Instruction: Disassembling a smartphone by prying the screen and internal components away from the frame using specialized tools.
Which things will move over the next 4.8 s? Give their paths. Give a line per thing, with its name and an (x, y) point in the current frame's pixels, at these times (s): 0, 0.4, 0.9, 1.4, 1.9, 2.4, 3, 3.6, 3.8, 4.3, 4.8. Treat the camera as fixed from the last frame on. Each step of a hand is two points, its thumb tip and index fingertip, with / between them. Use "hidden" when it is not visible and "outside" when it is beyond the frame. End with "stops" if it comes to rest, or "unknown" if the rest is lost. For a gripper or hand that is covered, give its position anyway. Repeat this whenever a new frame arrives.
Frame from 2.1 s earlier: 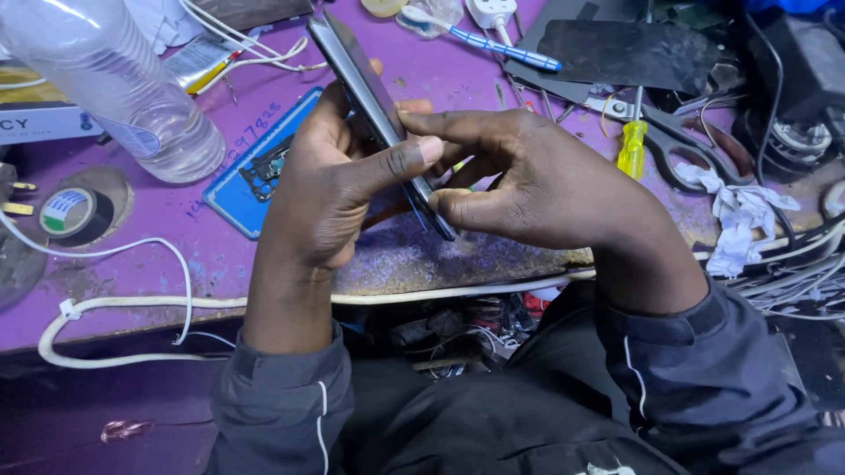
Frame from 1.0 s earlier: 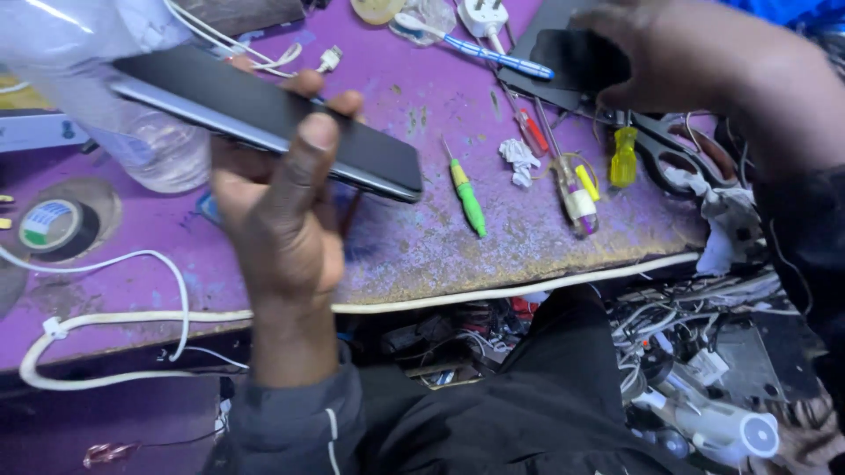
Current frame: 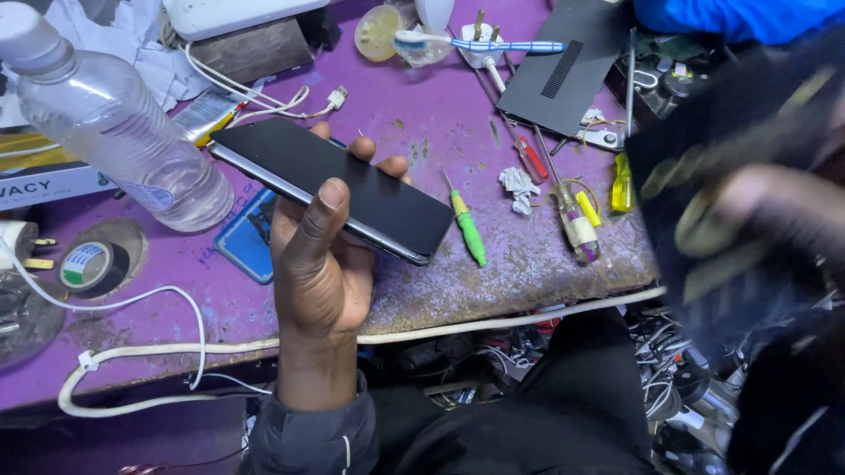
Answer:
smartphone body frame: (321, 203) (319, 208) (323, 211) (343, 219) (352, 214) (365, 203) (364, 225) (370, 236) (366, 241) (382, 242) (415, 214)
phone screen with orange flex cable: (330, 185) (329, 184) (330, 184) (353, 187) (359, 188) (367, 195) (367, 215) (370, 229) (366, 235) (382, 237) (415, 209)
black plastic film with gold print: (739, 198) (584, 330) (579, 333) (587, 359) (582, 357) (567, 351) (553, 345) (542, 330) (536, 328) (503, 351) (526, 320)
left hand: (336, 190)/(324, 133) (360, 207)/(316, 124) (381, 214)/(308, 120) (417, 238)/(329, 115) (433, 249)/(336, 120) (452, 256)/(337, 121) (452, 248)/(329, 141) (289, 225)/(330, 181) (296, 231)/(327, 189) (332, 236)/(345, 192) (296, 218)/(357, 177)
right hand: (778, 247)/(754, 203) (544, 287)/(520, 186) (535, 288)/(501, 211) (507, 282)/(478, 259) (494, 270)/(491, 263) (492, 259)/(490, 253) (494, 258)/(470, 212) (477, 248)/(466, 179) (471, 254)/(464, 178) (441, 266)/(445, 183) (470, 233)/(491, 131)

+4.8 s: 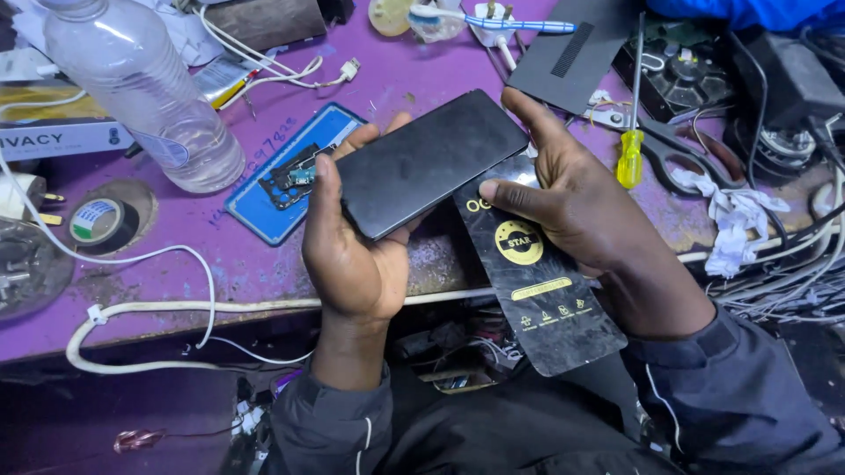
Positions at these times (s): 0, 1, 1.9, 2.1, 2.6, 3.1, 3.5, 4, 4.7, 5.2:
smartphone body frame: (430, 168) (411, 165) (425, 163) (416, 160) (394, 153) (394, 152) (417, 155) (400, 152) (392, 157) (383, 159)
phone screen with orange flex cable: (430, 162) (411, 162) (424, 160) (416, 158) (393, 149) (393, 149) (417, 153) (400, 150) (392, 154) (382, 157)
black plastic film with gold print: (535, 270) (458, 317) (495, 310) (469, 313) (483, 290) (465, 288) (504, 291) (502, 286) (496, 282) (473, 298)
left hand: (316, 163)/(374, 131) (311, 178)/(355, 134) (353, 176)/(366, 136) (342, 176)/(354, 135) (350, 178)/(345, 136) (353, 183)/(345, 136) (380, 161)/(398, 147) (337, 159)/(418, 131) (338, 166)/(419, 141) (336, 171)/(411, 144)
right hand: (483, 188)/(504, 93) (395, 236)/(415, 114) (425, 240)/(421, 121) (413, 233)/(428, 115) (450, 214)/(443, 114) (429, 214)/(425, 113) (457, 216)/(429, 114) (468, 227)/(454, 134) (449, 233)/(433, 147) (435, 236)/(436, 140)

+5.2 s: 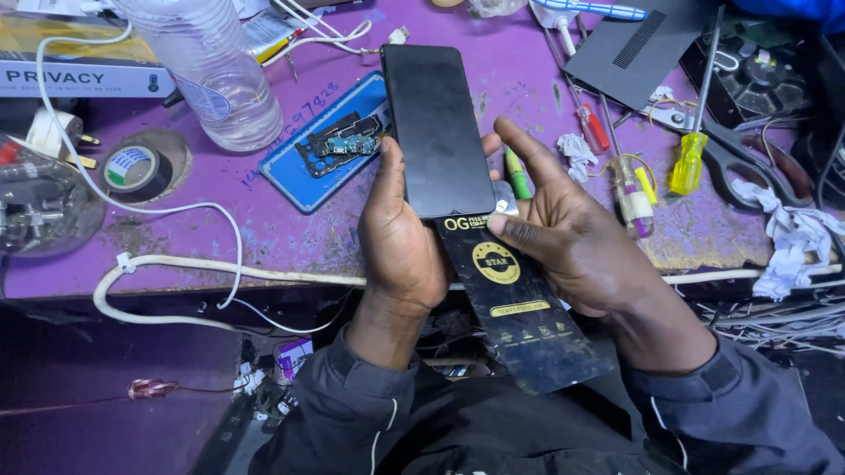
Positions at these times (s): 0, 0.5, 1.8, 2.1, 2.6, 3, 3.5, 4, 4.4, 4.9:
smartphone body frame: (437, 133) (426, 128) (425, 133) (417, 134) (431, 137) (434, 126) (420, 122) (427, 145) stops
phone screen with orange flex cable: (437, 131) (426, 125) (431, 126) (423, 127) (436, 130) (441, 120) (426, 115) (432, 137) stops
black plastic film with gold print: (515, 290) (488, 302) (567, 286) (574, 296) (582, 297) (574, 293) (571, 292) (596, 299) (606, 291) (584, 285)
left hand: (388, 140)/(468, 120) (380, 141)/(462, 123) (411, 145)/(409, 89) (430, 153)/(411, 93) (449, 159)/(432, 99) (462, 164)/(425, 88) (470, 176)/(403, 91) (493, 203)/(417, 90) (495, 198)/(426, 96) (499, 199)/(411, 98)
right hand: (485, 221)/(494, 119) (469, 225)/(492, 114) (517, 210)/(512, 117) (526, 217)/(505, 132) (526, 220)/(518, 120) (518, 213)/(513, 117) (518, 207)/(507, 117) (557, 240)/(524, 170) (561, 232)/(529, 144) (545, 228)/(531, 127)

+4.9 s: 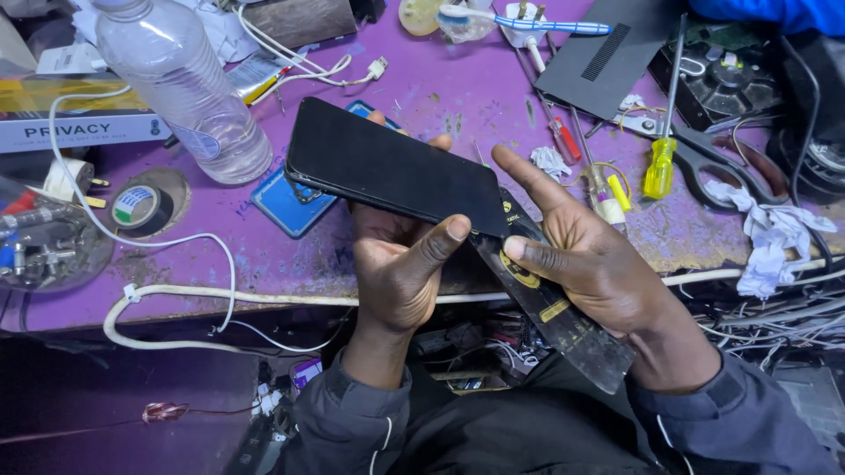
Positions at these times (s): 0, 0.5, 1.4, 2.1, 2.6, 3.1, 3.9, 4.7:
smartphone body frame: (393, 177) (438, 176) (426, 169) (426, 165) (419, 162) (401, 161) (410, 159) (416, 155)
phone screen with orange flex cable: (396, 168) (439, 169) (425, 163) (427, 158) (419, 157) (401, 156) (411, 154) (417, 151)
black plastic film with gold print: (548, 298) (566, 264) (513, 260) (529, 238) (534, 255) (502, 260) (450, 287) (476, 273)
left hand: (459, 221)/(377, 131) (311, 173)/(404, 127) (323, 177)/(385, 133) (311, 179)/(378, 126) (298, 182)/(356, 136) (288, 191)/(341, 138) (302, 189)/(348, 136) (316, 183)/(356, 127)
right hand: (503, 246)/(493, 150) (537, 223)/(552, 112) (482, 217)/(518, 92) (521, 211)/(526, 166) (482, 212)/(517, 240) (454, 215)/(472, 230) (391, 249)/(434, 269) (448, 221)/(455, 245)

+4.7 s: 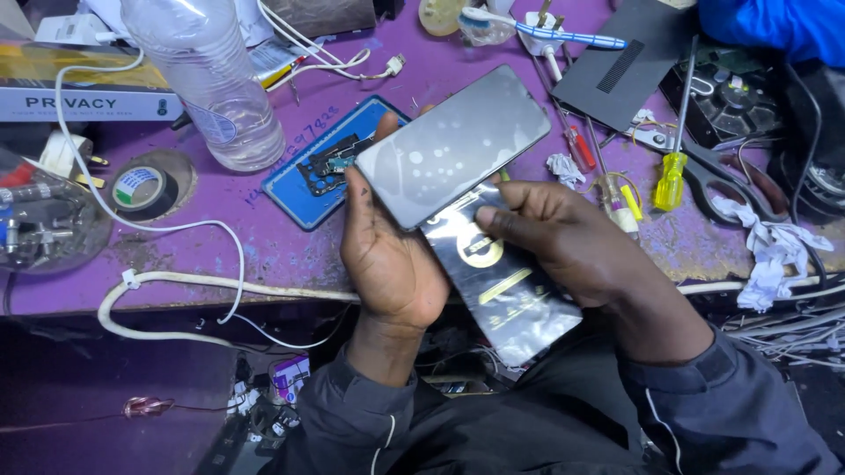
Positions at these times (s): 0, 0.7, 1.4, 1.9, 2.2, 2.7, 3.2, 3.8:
smartphone body frame: (452, 150) (459, 162) (446, 153) (430, 152) (432, 157) (468, 170) (568, 168) (645, 118)
phone screen with orange flex cable: (453, 146) (460, 160) (455, 162) (436, 158) (439, 162) (485, 171) (602, 183) hidden
black plastic film with gold print: (499, 273) (497, 295) (492, 299) (649, 237) (618, 116) (586, 126) stops
left hand: (349, 172)/(391, 118) (331, 167)/(396, 149) (327, 170)/(388, 145) (311, 174)/(372, 146) (310, 175)/(371, 138) (429, 231)/(454, 170) (561, 335)/(542, 138) (543, 227)/(607, 61)
right hand: (476, 219)/(483, 243) (453, 254)/(462, 248) (451, 255)/(450, 252) (617, 201)/(597, 183) (607, 83)/(620, 37) (511, 168)/(464, 195) (566, 174)/(520, 143) (608, 170)/(651, 45)

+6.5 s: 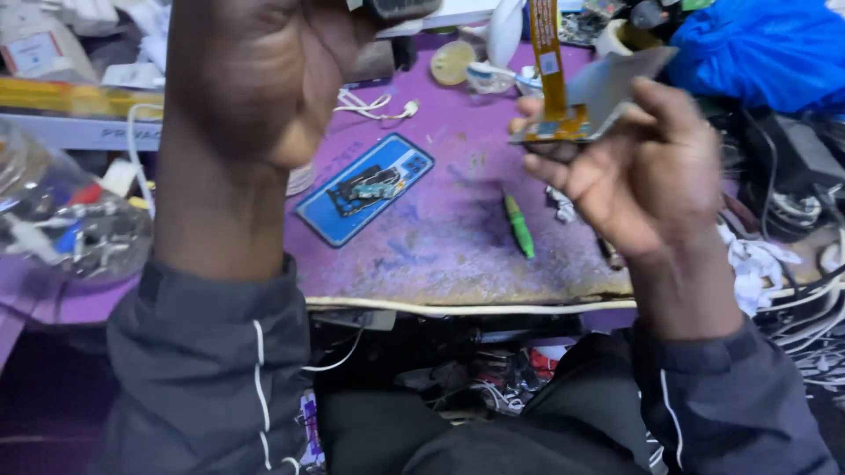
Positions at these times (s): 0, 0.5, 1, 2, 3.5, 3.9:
smartphone body frame: hidden (336, 152) (431, 159) (504, 176) (515, 174) (517, 175)
phone screen with orange flex cable: (591, 103) (431, 150) (413, 164) stops
right hand: (632, 84)/(564, 76) (444, 137)/(417, 158) (498, 208)/(479, 186) (534, 180)/(544, 185) (542, 189)/(549, 164) (538, 181)/(542, 188)

